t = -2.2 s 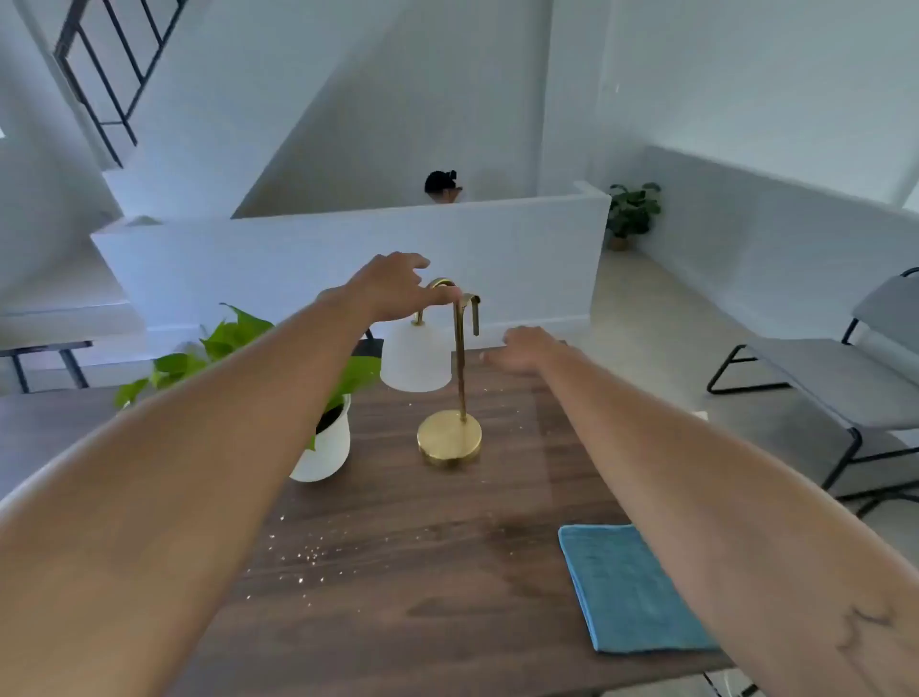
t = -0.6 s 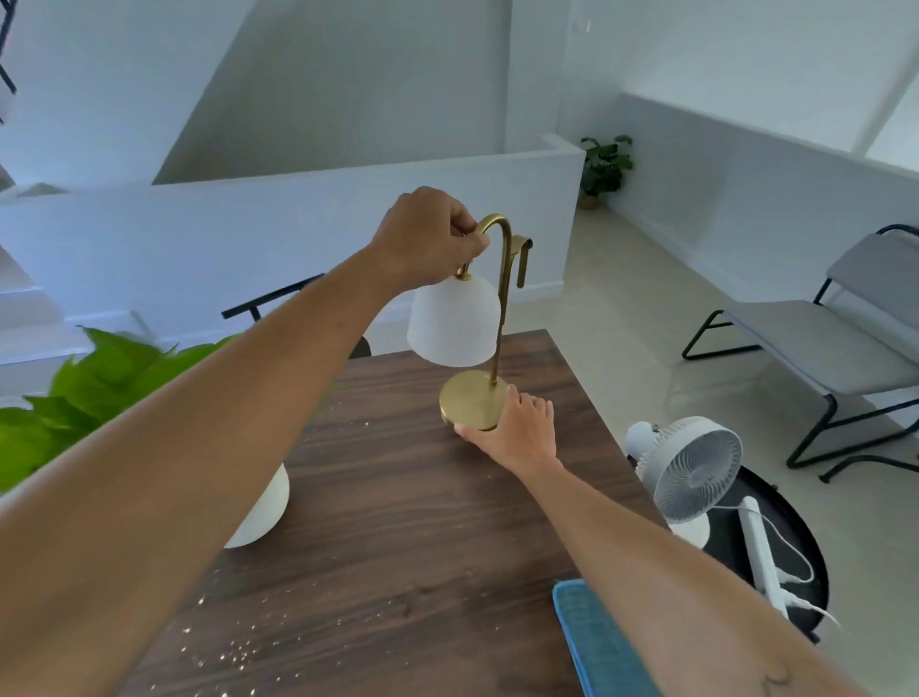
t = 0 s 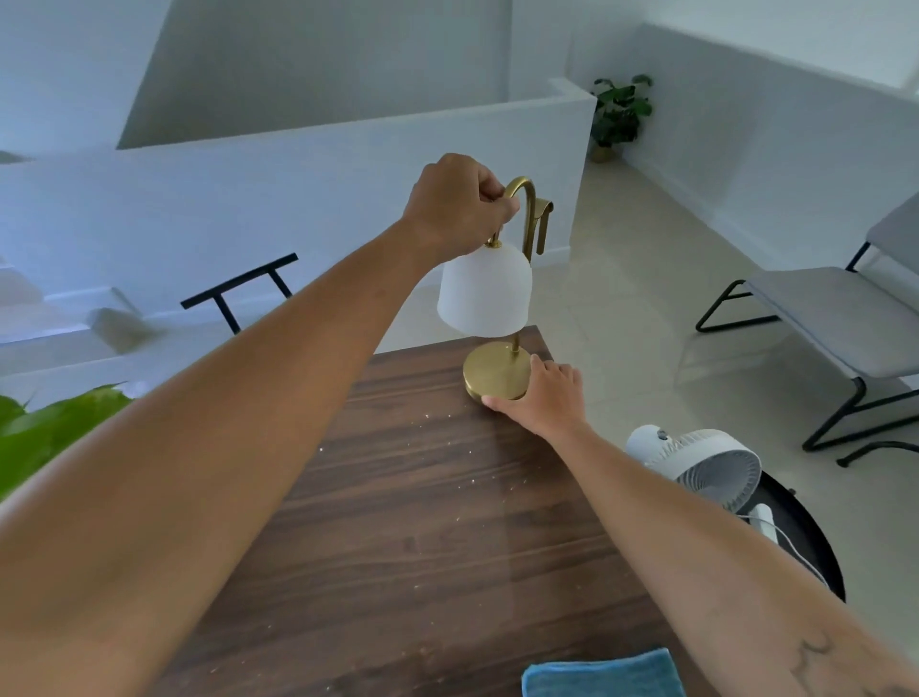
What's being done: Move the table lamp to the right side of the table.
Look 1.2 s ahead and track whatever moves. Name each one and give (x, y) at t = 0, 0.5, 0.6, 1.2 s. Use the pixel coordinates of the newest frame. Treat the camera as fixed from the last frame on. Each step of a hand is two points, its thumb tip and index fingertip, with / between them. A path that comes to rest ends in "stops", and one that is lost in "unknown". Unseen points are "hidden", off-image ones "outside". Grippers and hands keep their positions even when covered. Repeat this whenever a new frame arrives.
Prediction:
brass table lamp with white shade: (500, 295) (497, 283) (497, 285) (479, 309)
left hand: (513, 197)/(504, 207) (509, 196)/(497, 202) (511, 200)/(497, 201) (313, 231)/(280, 255)
right hand: (483, 398)/(535, 361) (486, 384)/(532, 351) (488, 385)/(533, 355) (336, 398)/(383, 361)

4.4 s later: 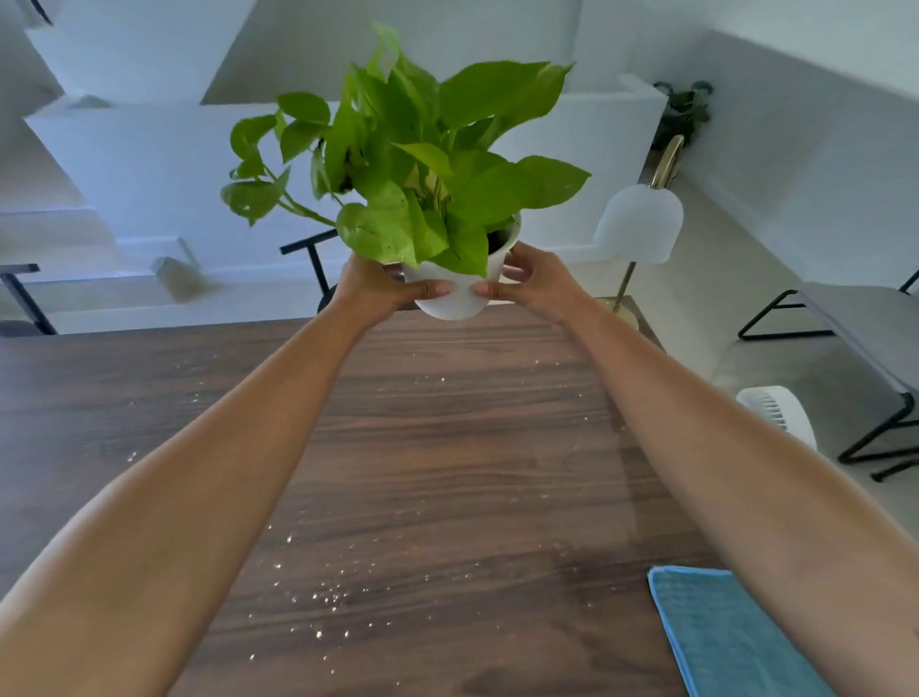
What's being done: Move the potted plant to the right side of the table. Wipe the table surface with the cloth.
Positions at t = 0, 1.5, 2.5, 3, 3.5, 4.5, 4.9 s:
leafy plant in white pot: (434, 187) (468, 260) stops
teal cleaning cloth: (732, 639) (732, 639) (732, 639) outside (704, 608) (674, 581) outside
left hand: (452, 286)/(420, 247) (482, 368)/(442, 341) (682, 603)/(650, 550) (696, 585)/(699, 582) (541, 439)/(544, 428) (482, 436)/(490, 436) outside
right hand: (473, 287)/(482, 248) (505, 371)/(530, 335) (731, 601)/(721, 557) (740, 610)/(739, 591) (693, 572)/(712, 557) (778, 507)/(810, 499) outside

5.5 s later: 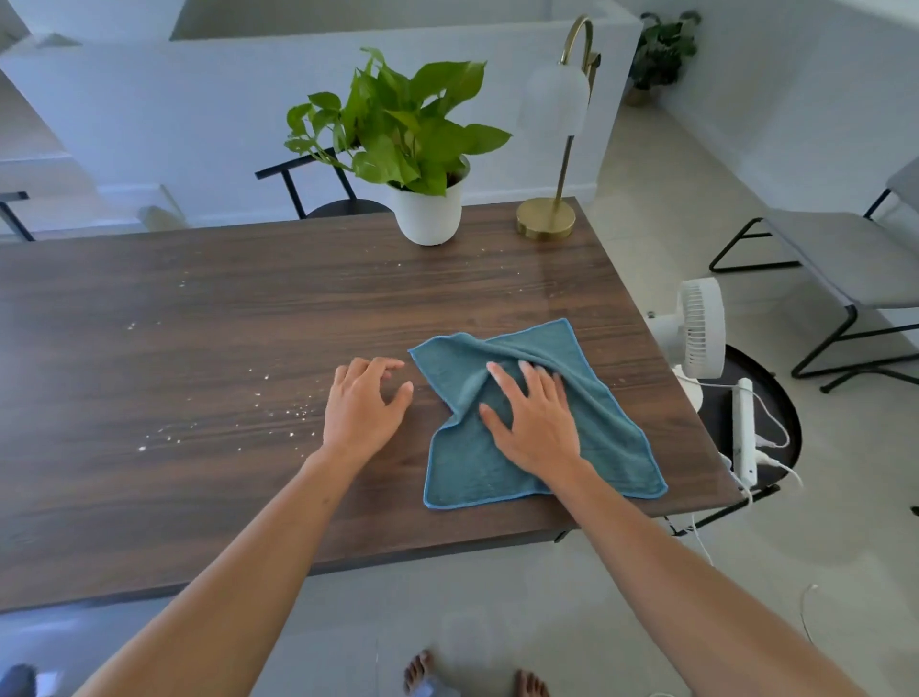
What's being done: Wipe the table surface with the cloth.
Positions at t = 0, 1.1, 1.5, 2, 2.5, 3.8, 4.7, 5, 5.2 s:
teal cleaning cloth: (524, 417) (617, 400) (529, 412) (635, 398) (504, 381) (518, 304) (494, 269) (484, 291) (494, 304)
left hand: (406, 382)/(400, 364) (411, 337)/(379, 316) (408, 336)/(378, 319) (406, 334)/(378, 316) (400, 322)/(382, 323) (377, 290)/(347, 286) stops
right hand: (487, 407)/(498, 368) (582, 384)/(614, 349) (480, 418)/(509, 373) (601, 368)/(638, 340) (445, 376)/(473, 335) (485, 304)/(504, 271) (449, 251)/(479, 227) (442, 288)/(458, 257) (458, 298)/(481, 264)

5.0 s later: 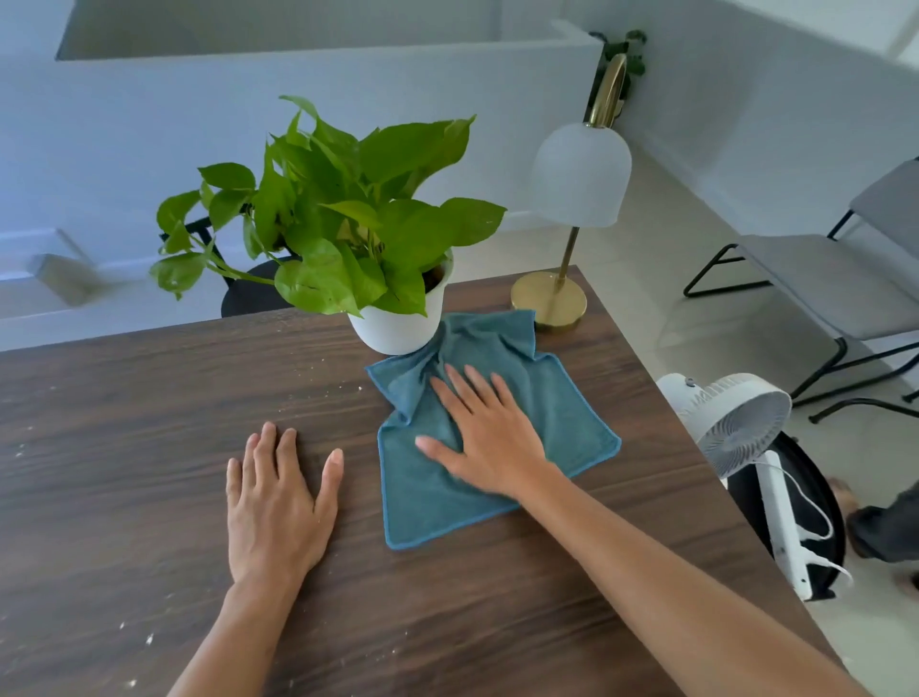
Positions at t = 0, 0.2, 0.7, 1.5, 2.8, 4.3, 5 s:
teal cleaning cloth: (481, 424) (498, 445) (484, 377) (604, 409) (287, 447) (289, 353) (181, 441)
left hand: (333, 456)/(286, 437) (331, 456)/(285, 438) (333, 457)/(287, 439) (331, 455)/(284, 434) (121, 487)/(122, 463) (54, 443)/(78, 419) outside
right hand: (423, 434)/(441, 375) (449, 452)/(474, 387) (434, 365)/(463, 322) (559, 393)/(592, 351) (195, 458)/(255, 394) (202, 345)/(280, 318) (82, 471)/(169, 400)

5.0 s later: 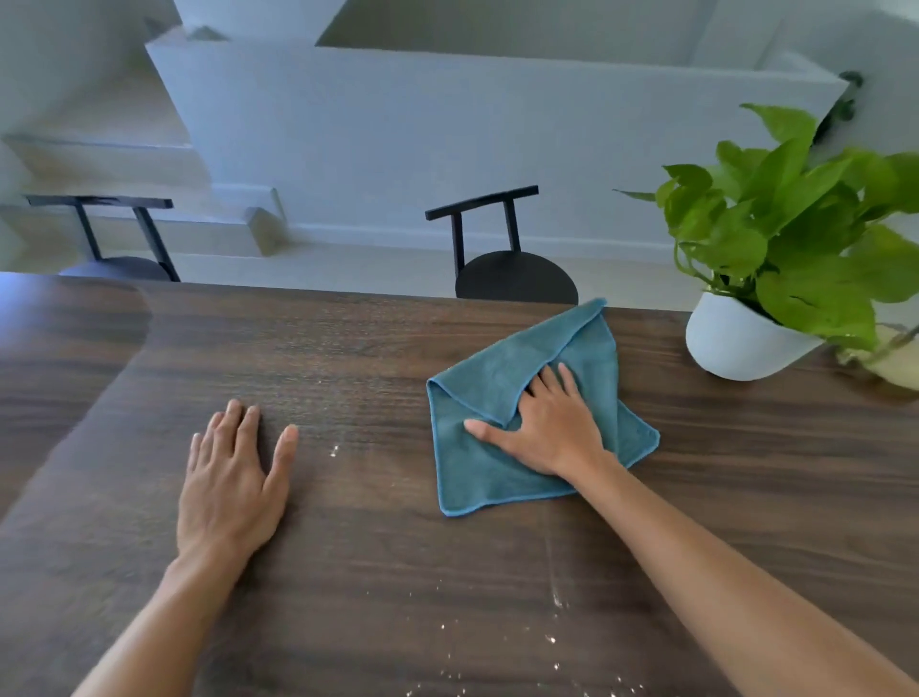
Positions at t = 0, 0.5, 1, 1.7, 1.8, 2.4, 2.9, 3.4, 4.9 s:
teal cleaning cloth: (534, 414) (507, 416) (524, 436) (507, 385) (486, 357) (497, 383) (414, 423) (596, 666) outside
left hand: (289, 433)/(248, 411) (293, 432)/(249, 408) (291, 431)/(244, 406) (287, 428)/(243, 401) (287, 430)/(245, 401) (280, 430)/(245, 402) (261, 440)/(252, 422) (313, 666)/(277, 582) (321, 696)/(287, 622)
right hand: (469, 421)/(506, 371) (480, 384)/(513, 383) (452, 436)/(481, 362) (430, 376)/(471, 317) (402, 343)/(451, 293) (421, 377)/(465, 316) (321, 453)/(379, 372) outside/(544, 550) outside

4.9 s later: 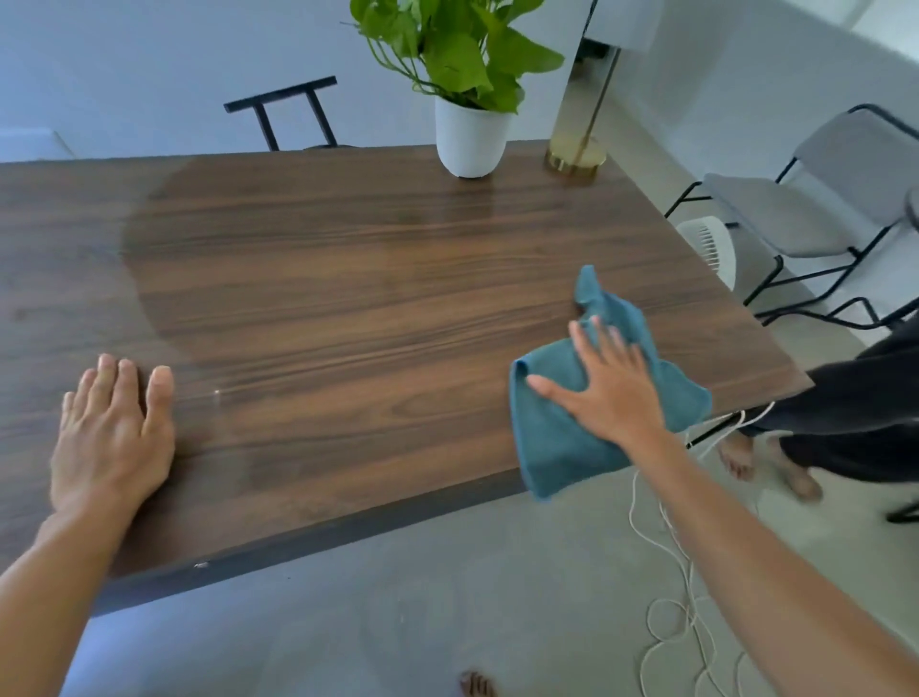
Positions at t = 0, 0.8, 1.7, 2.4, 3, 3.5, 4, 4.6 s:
teal cleaning cloth: (600, 388) (586, 399) (709, 363) (453, 365) (268, 341) (246, 356) (161, 449) (212, 224)
left hand: (160, 373)/(133, 372) (252, 400)/(198, 382) (516, 371)/(466, 329) (243, 383)/(203, 355) (41, 398)/(25, 371) outside outside (28, 230)/(11, 225)
right hand: (534, 377)/(576, 322) (530, 400)/(575, 334) (647, 334)/(692, 300) (345, 363)/(404, 300) (135, 363)/(224, 293) (113, 361)/(205, 289) (8, 488)/(127, 364) (97, 218)/(187, 178)

